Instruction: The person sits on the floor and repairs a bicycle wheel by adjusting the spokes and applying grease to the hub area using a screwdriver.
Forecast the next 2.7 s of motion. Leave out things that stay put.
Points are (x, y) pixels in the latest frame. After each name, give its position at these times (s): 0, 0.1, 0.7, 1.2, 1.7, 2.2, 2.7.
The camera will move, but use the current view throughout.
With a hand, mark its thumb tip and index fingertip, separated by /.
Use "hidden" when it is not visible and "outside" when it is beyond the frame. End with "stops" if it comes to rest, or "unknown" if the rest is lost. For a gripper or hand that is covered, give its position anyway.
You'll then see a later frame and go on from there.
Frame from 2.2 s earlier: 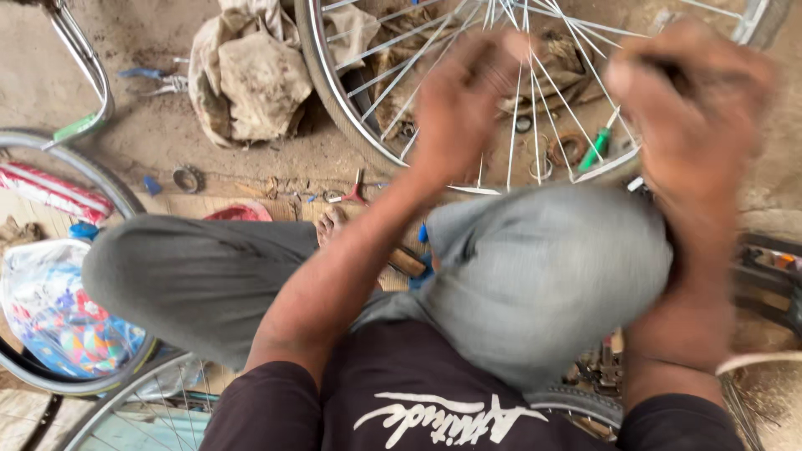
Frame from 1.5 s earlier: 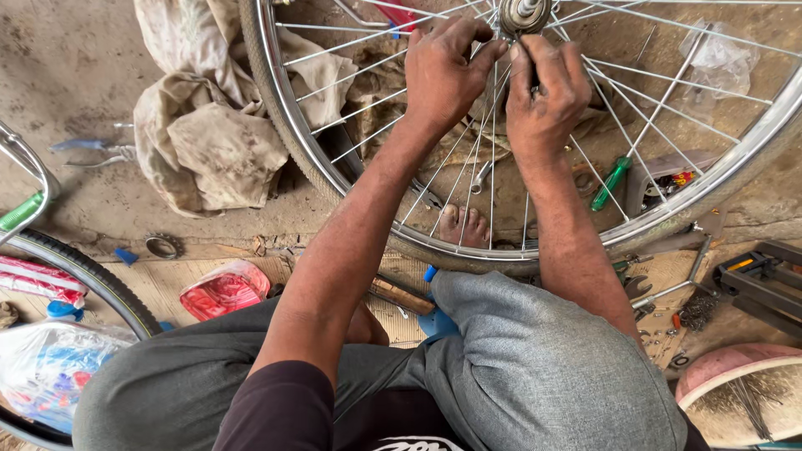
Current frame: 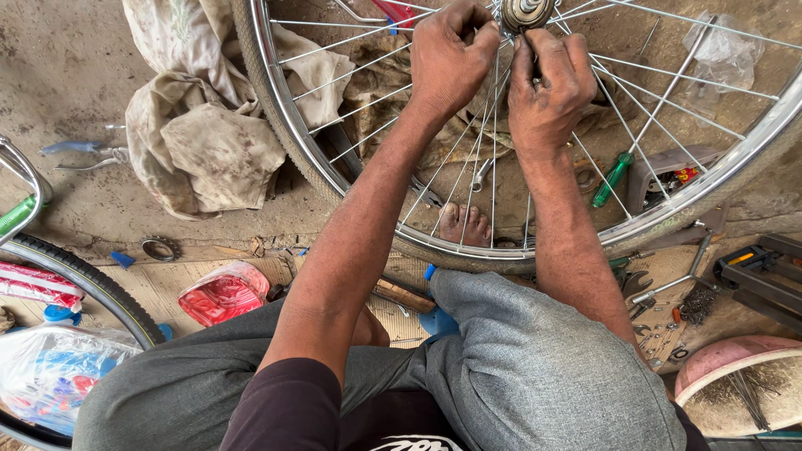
left hand: (493, 25)/(486, 30) (494, 23)/(487, 31) (509, 16)/(493, 30) (486, 12)/(474, 38) (493, 23)/(476, 34) (522, 56)/(501, 41) (520, 25)/(510, 24)
right hand: (521, 41)/(530, 33) (522, 41)/(530, 33) (529, 34)/(533, 33) (531, 36)/(536, 36) (535, 34)/(540, 35) (557, 39)/(559, 41) (560, 52)/(561, 51)

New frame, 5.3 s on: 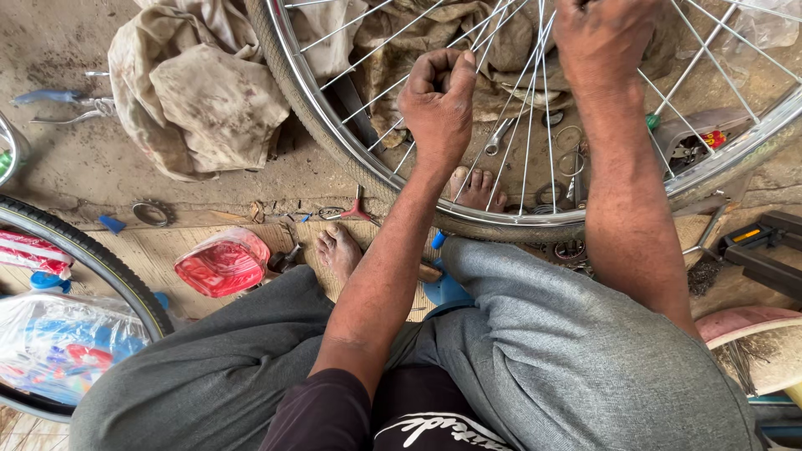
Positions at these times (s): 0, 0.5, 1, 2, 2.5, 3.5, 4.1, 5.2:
bicycle wheel with silver rim and tan tyre: hidden hidden (546, 41) (545, 42) (540, 78) stops
left hand: (466, 56)/(463, 61) (461, 54)/(459, 59) (461, 53)/(459, 57) (454, 55)/(452, 62) (433, 95)/(433, 103) (426, 91)/(422, 96) (487, 130)/(484, 141) (480, 126)/(463, 130)

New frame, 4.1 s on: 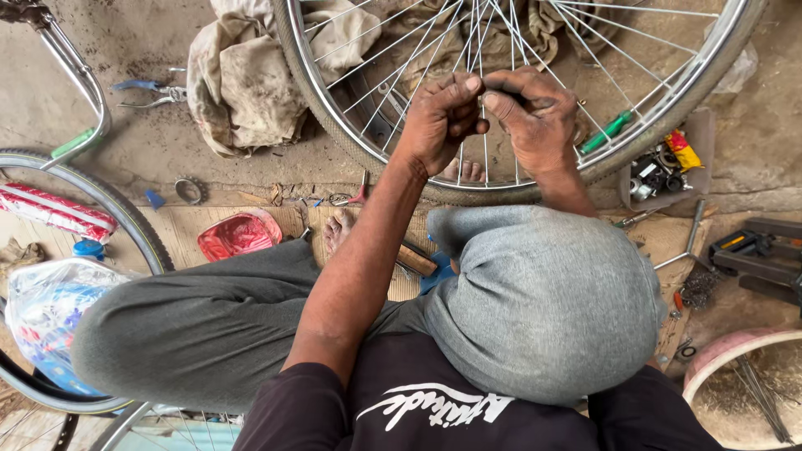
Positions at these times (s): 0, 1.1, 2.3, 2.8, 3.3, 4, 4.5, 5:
long green-handled screwdriver: hidden hidden hidden outside outside outside (362, 356) outside
red-handled metal pliers: hidden hidden hidden (227, 355) (241, 365) (262, 377) stops
left hand: (473, 80)/(472, 93) (468, 84)/(454, 88) (67, 348)/(93, 338) (200, 403)/(206, 396) (223, 390)/(225, 386) (264, 351)/(272, 335) (386, 312)/(393, 320) (240, 429)/(248, 418)
right hand: (489, 98)/(491, 81) (642, 261)/(640, 245) (676, 373)/(663, 349) (307, 310)/(292, 292) (248, 330)/(236, 307) (329, 245)/(325, 221) (383, 236)/(381, 204) (286, 424)/(281, 407)

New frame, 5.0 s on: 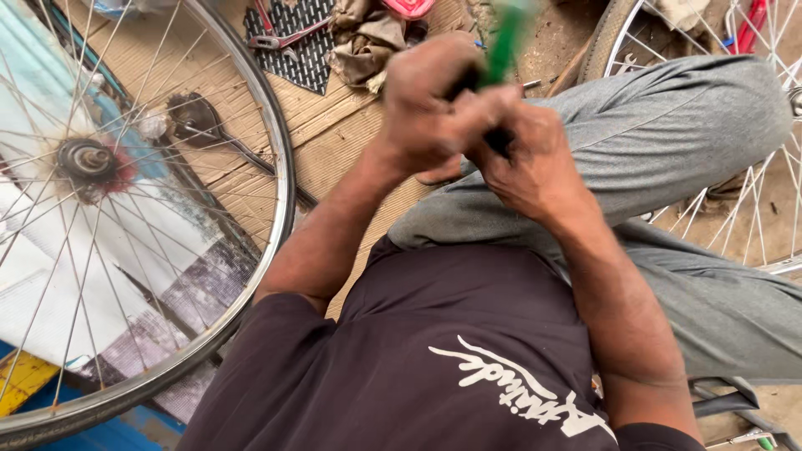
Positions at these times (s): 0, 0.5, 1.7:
red plastic grease tub: (409, 6) outside (678, 224)
long green-handled screwdriver: (500, 69) (768, 272) outside
left hand: (486, 91)/(463, 90) (376, 1)/(371, 23) (656, 240)/(605, 215)
right hand: (463, 138)/(472, 123) (725, 243)/(723, 231) (670, 422)/(704, 429)

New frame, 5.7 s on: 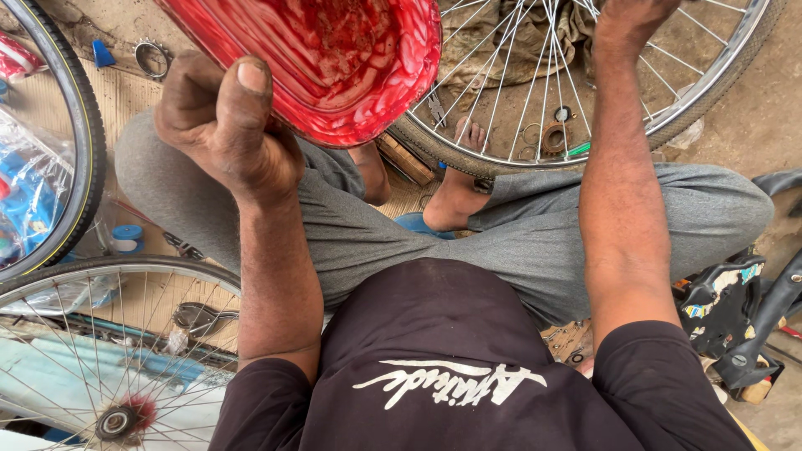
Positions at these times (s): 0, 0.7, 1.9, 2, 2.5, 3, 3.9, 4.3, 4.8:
red plastic grease tub: (313, 53) outside outside outside outside outside outside outside (259, 42)
long green-handled screwdriver: hidden outside outside outside outside (679, 0) (749, 4) (743, 207) (688, 188)
left hand: (243, 70)/(239, 114) (278, 22)/(277, 54) (295, 15)/(292, 8) (304, 12)/outside (360, 27)/outside (367, 24)/outside (341, 19)/outside outside/(270, 7) (238, 72)/(246, 70)

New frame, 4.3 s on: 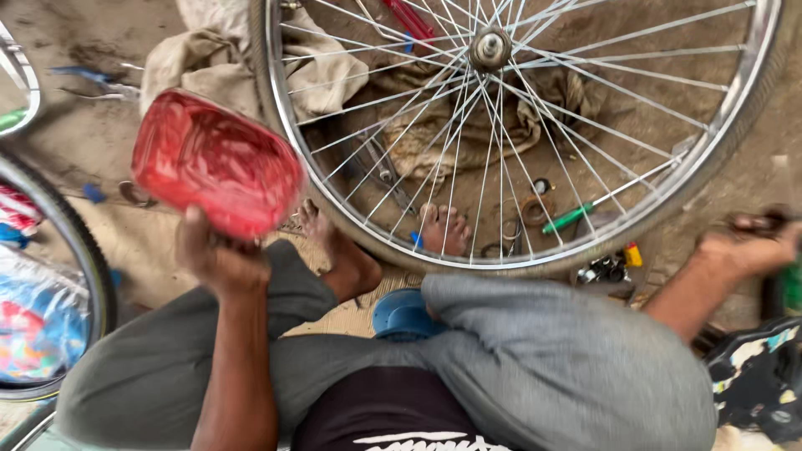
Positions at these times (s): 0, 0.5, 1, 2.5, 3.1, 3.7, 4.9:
bicycle wheel with silver rim and tan tyre: (491, 53) (491, 53) (491, 53) (491, 53) (500, 93) (507, 97) (512, 88)
red plastic grease tub: (218, 163) (233, 168) (256, 192) stops
long green-handled screwdriver: (787, 251) (718, 228) (707, 212) stops
left hand: (190, 215)/(207, 206) (221, 199)/(230, 190) (276, 141)/(297, 132) (421, 118)/(435, 121) (403, 127)/(380, 136) (478, 95)/(450, 102) (511, 68)/(490, 64)
right hand: outside/(778, 213) (755, 221)/(736, 217) (609, 152)/(586, 153) (491, 131)/(494, 126) (554, 115)/(554, 109) (540, 100)/(540, 95) (528, 82)/(531, 78)

